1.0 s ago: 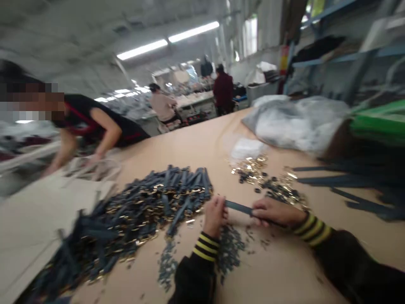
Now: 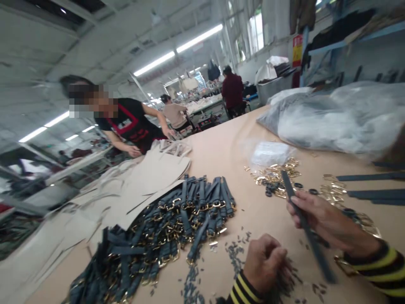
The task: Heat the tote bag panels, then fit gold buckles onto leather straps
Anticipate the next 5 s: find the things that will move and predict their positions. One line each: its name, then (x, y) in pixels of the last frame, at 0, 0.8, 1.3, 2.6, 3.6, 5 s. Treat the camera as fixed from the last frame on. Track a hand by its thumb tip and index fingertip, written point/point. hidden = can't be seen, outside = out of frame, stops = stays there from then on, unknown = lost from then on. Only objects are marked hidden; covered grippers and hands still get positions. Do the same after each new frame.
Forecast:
dark leather strap: (306, 226) (296, 251) (279, 235) (334, 239) (297, 226) (283, 222)
small dark keeper loop: hidden hidden hidden hidden (292, 224) (281, 221)
left hand: (278, 243)/(278, 251) (256, 222)/(256, 230) (256, 224)/(257, 227) (271, 194)/(274, 195) (290, 220)/(285, 221) (276, 220)/(280, 215)
right hand: (288, 204)/(291, 210) (277, 238)/(272, 241) (276, 232)/(278, 244) (305, 212)/(304, 215) (298, 229)/(306, 238) (286, 226)/(283, 232)

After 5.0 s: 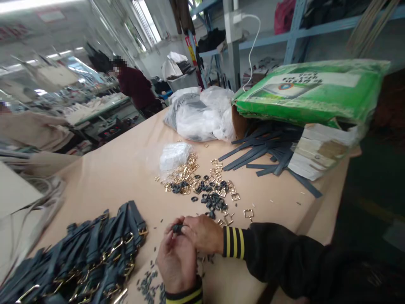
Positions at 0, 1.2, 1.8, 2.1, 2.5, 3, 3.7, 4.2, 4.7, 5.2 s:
dark leather strap: (178, 228) (177, 235) (192, 203) (195, 203) (192, 213) (198, 212) (204, 232) (190, 231) (184, 232) (182, 247)
gold buckle: hidden hidden hidden hidden hidden (167, 217) (181, 240) (179, 243) (164, 240) (160, 247)
left hand: (171, 231)/(172, 225) (180, 235)/(183, 229) (157, 190)/(164, 189) (162, 182)/(165, 180) (163, 206)/(164, 202) (167, 217)/(167, 215) (179, 236)/(180, 235) (179, 242)/(181, 238) (162, 241)/(165, 236) (158, 246)/(161, 240)
right hand: (181, 231)/(183, 236) (180, 234)/(183, 238) (188, 205)/(189, 212) (190, 203)/(190, 209) (186, 212)/(187, 218) (185, 217)/(185, 214) (180, 232)/(188, 236) (183, 238)/(188, 240) (183, 231)/(181, 234) (184, 246)/(179, 251)

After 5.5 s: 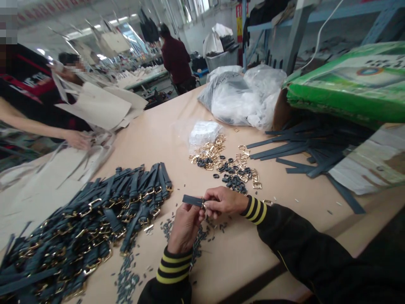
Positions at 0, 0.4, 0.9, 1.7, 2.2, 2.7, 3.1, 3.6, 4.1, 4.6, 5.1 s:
dark leather strap: (200, 203) (201, 200) (201, 202) (209, 200) (204, 224) (212, 207) (220, 193) (212, 191) (208, 185) (206, 190) (205, 187)
gold buckle: (203, 204) (202, 202) (203, 204) (203, 201) hidden hidden hidden hidden hidden (192, 207) hidden
small dark keeper loop: hidden hidden hidden hidden hidden hidden (216, 195) (207, 194) hidden hidden hidden
small dark keeper loop: hidden hidden hidden hidden hidden hidden hidden hidden (204, 194) (202, 200) (199, 203)
left hand: (204, 201)/(203, 202) (201, 204)/(201, 202) (202, 203)/(203, 203) (197, 206)/(201, 207) (203, 218)/(202, 222) (202, 209)/(200, 212) (205, 199)/(205, 205) (198, 198)/(198, 206) (198, 201)/(198, 205) (200, 203)/(199, 208) (196, 201)/(202, 204)
right hand: (202, 207)/(207, 208) (202, 205)/(207, 204) (205, 207)/(205, 206) (206, 204)/(208, 206) (205, 221)/(210, 219) (208, 214)/(211, 214) (212, 184)/(213, 181) (215, 172)/(212, 171) (206, 195)/(203, 195) (203, 200)/(202, 200) (199, 204)/(199, 201)

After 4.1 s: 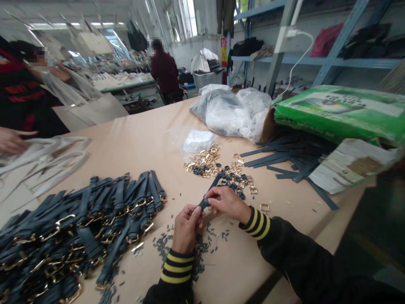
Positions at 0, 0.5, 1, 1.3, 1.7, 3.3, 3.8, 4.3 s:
dark leather strap: (210, 191) (208, 196) (207, 193) (209, 192) (211, 199) (216, 217) hidden hidden
small dark keeper loop: (206, 201) (204, 207) (202, 210) (204, 210) (204, 206) hidden hidden hidden
left hand: (200, 208)/(199, 213) (202, 210)/(201, 217) (199, 209)/(204, 211) (201, 210)/(203, 207) (202, 210)/(203, 213) (215, 216)/(214, 216) unknown
right hand: (208, 201)/(205, 202) (206, 207)/(203, 208) (203, 211)/(201, 208) (201, 212)/(199, 210) (212, 199)/(208, 194) (218, 224)/(222, 225) (256, 160)/(254, 159) (254, 156)/(250, 158)

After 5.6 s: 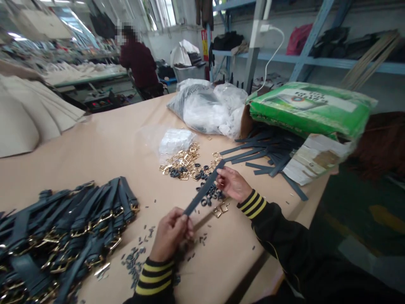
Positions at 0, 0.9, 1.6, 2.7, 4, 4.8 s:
dark leather strap: (204, 188) (213, 220) (207, 223) (213, 229) (216, 210) (197, 214)
left hand: (191, 216)/(188, 222) (188, 209)/(186, 209) (185, 209)/(183, 212) (186, 210)/(188, 211) (174, 178)/(173, 181) (187, 209)/(186, 212)
right hand: (215, 172)/(219, 175) (193, 214)/(191, 213) (188, 216)/(185, 217) (192, 217)/(191, 219) (197, 192)/(198, 198) unknown

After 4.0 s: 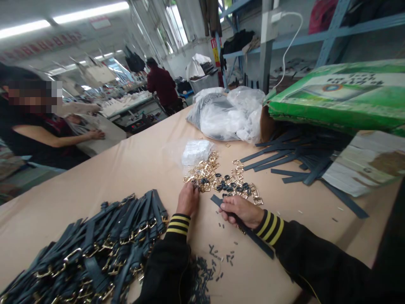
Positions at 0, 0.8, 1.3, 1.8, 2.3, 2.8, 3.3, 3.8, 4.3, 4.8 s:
dark leather strap: (242, 225) (222, 227) (218, 228) (214, 223) (228, 216) (233, 210) (235, 215) (236, 225) (232, 227) (231, 221)
gold buckle: hidden hidden hidden hidden hidden (200, 187) (203, 203) (214, 221) (219, 231) (216, 232)
left hand: (197, 189)/(197, 191) (211, 222)/(211, 224) (212, 222)/(214, 227) (214, 224)/(220, 231) (190, 191)/(195, 195) (200, 193)/(202, 188) (201, 210)/(202, 210) (211, 222)/(213, 222) (215, 233)/(219, 229) (220, 240)/(221, 233)

